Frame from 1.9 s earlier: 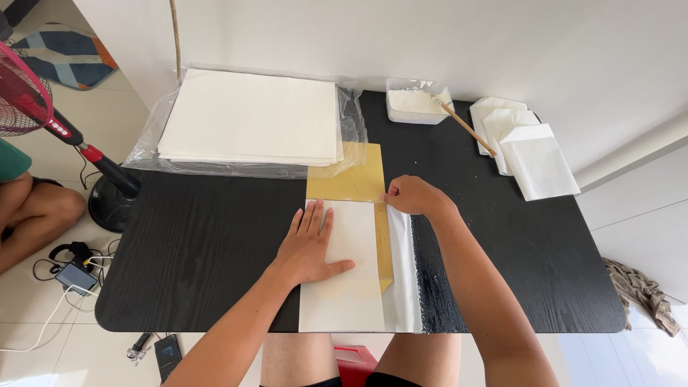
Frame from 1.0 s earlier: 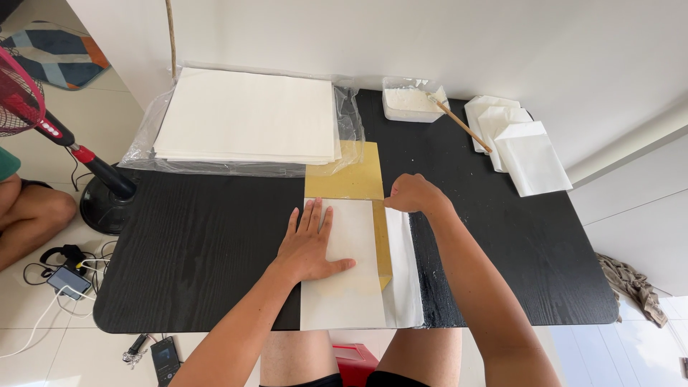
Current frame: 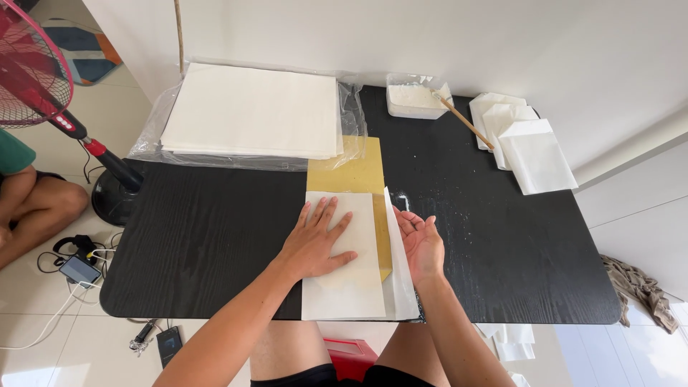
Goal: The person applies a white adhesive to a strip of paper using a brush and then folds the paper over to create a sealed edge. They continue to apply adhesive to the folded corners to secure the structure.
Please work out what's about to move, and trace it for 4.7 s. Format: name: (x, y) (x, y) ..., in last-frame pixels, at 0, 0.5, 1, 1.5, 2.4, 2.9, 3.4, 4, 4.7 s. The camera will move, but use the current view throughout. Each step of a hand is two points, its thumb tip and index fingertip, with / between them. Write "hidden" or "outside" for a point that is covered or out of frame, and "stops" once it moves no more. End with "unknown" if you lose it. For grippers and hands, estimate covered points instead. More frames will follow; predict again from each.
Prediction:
left hand: (359, 255)/(349, 217) (361, 264)/(356, 221) (364, 272)/(357, 220) (366, 278)/(372, 216) (365, 279)/(373, 226) (363, 281)/(373, 224) (363, 281)/(373, 222) (384, 255)/(376, 211) (380, 268)/(377, 211)
right hand: (436, 218)/(405, 214) (441, 228)/(406, 215) (436, 228)/(400, 216) (416, 221)/(387, 216) (429, 259)/(394, 240) (352, 345)/(370, 303) (354, 349)/(363, 311) (356, 348)/(364, 309) (365, 343)/(365, 316)

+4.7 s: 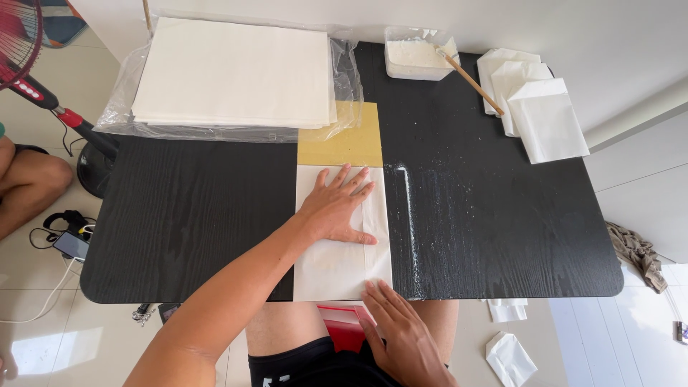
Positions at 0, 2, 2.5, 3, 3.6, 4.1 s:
left hand: (378, 244)/(375, 184) (349, 303)/(334, 243) (336, 290)/(334, 242) (331, 290)/(331, 248) (317, 272)/(330, 246) (332, 233)/(331, 217)

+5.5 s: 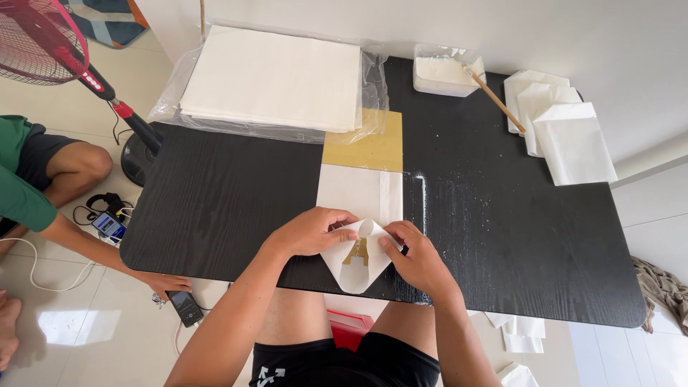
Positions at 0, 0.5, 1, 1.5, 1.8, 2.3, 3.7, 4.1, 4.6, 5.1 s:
white paper sheet folded into a bag: (360, 221) (360, 221) (360, 220) (361, 221) (361, 220) (359, 219) (354, 241) (355, 242) (354, 245) (356, 237)
left hand: (362, 238)/(360, 231) (350, 221)/(346, 212) (348, 228)/(355, 215) (348, 227)/(356, 208) (347, 231)/(358, 209) (352, 264)/(351, 225) (332, 297)/(349, 281) (331, 291)/(343, 286) (330, 292)/(339, 288) (343, 279)/(346, 266)
right hand: (380, 241)/(380, 237) (379, 237)/(383, 215) (374, 237)/(369, 219) (374, 235)/(366, 217) (374, 232)/(364, 213) (374, 229)/(363, 209) (369, 304)/(359, 289) (370, 301)/(364, 292) (374, 300)/(369, 294) (367, 282)/(369, 274)

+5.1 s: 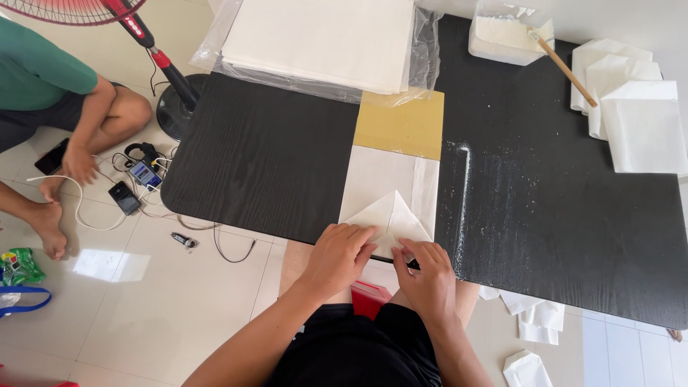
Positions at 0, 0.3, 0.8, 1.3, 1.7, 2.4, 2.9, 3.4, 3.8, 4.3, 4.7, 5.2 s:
wooden-handled glue brush: (563, 69) (563, 69) (563, 69) (563, 69) (563, 69) (563, 69) (563, 69) (563, 69) (563, 69) (563, 69) (582, 56) (612, 89)
left hand: (374, 245)/(378, 232) (380, 237)/(376, 215) (383, 224)/(372, 196) (372, 208)/(376, 207) (370, 219)/(373, 224) (367, 229)/(380, 235) (361, 235)/(389, 235) (372, 224)/(380, 209) (380, 222)/(380, 213) (382, 209)/(382, 205) (382, 207)/(381, 203) (382, 202)/(379, 199)
right hand: (397, 250)/(400, 243) (391, 240)/(403, 227) (400, 222)/(409, 203) (410, 219)/(406, 212) (410, 226)/(403, 220) (410, 250)/(386, 238) (391, 261)/(394, 224) (386, 234)/(399, 215) (453, 206)/(465, 193) (560, 85)/(577, 90) (592, 59)/(583, 54) (649, 86)/(622, 88)

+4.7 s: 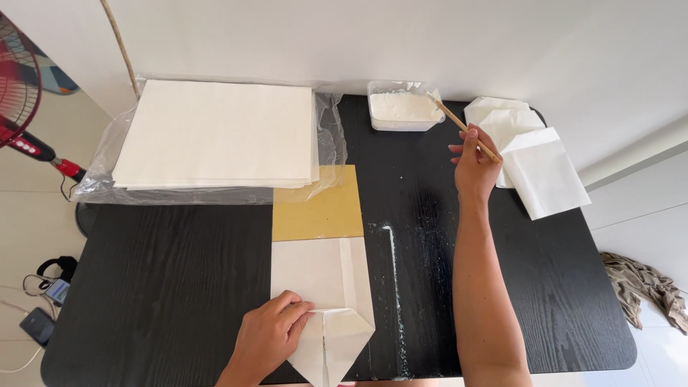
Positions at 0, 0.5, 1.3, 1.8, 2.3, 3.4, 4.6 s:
wooden-handled glue brush: (464, 128) (494, 162) (417, 237) (403, 265) (393, 313) (403, 314) (410, 314)
right hand: (474, 130)/(466, 124) (524, 156)/(503, 159) (429, 216)/(422, 212) (406, 258)/(395, 248) (359, 322)/(348, 308) (363, 323)/(367, 318) (357, 314)/(373, 306)

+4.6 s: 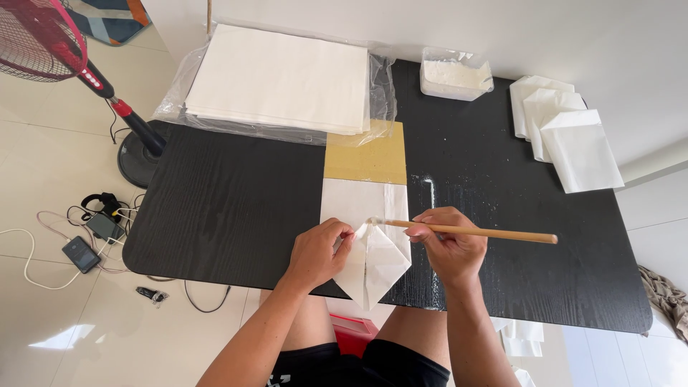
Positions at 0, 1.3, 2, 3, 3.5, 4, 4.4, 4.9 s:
wooden-handled glue brush: (460, 230) (478, 219) (462, 212) (479, 204) (458, 208) (437, 205) stops
right hand: (412, 227)/(426, 225) (437, 214)/(435, 217) (428, 211)/(430, 217) (442, 205)/(439, 214) (422, 207)/(420, 213) (406, 207)/(405, 212) (411, 208)/(408, 213) (404, 205)/(400, 211)

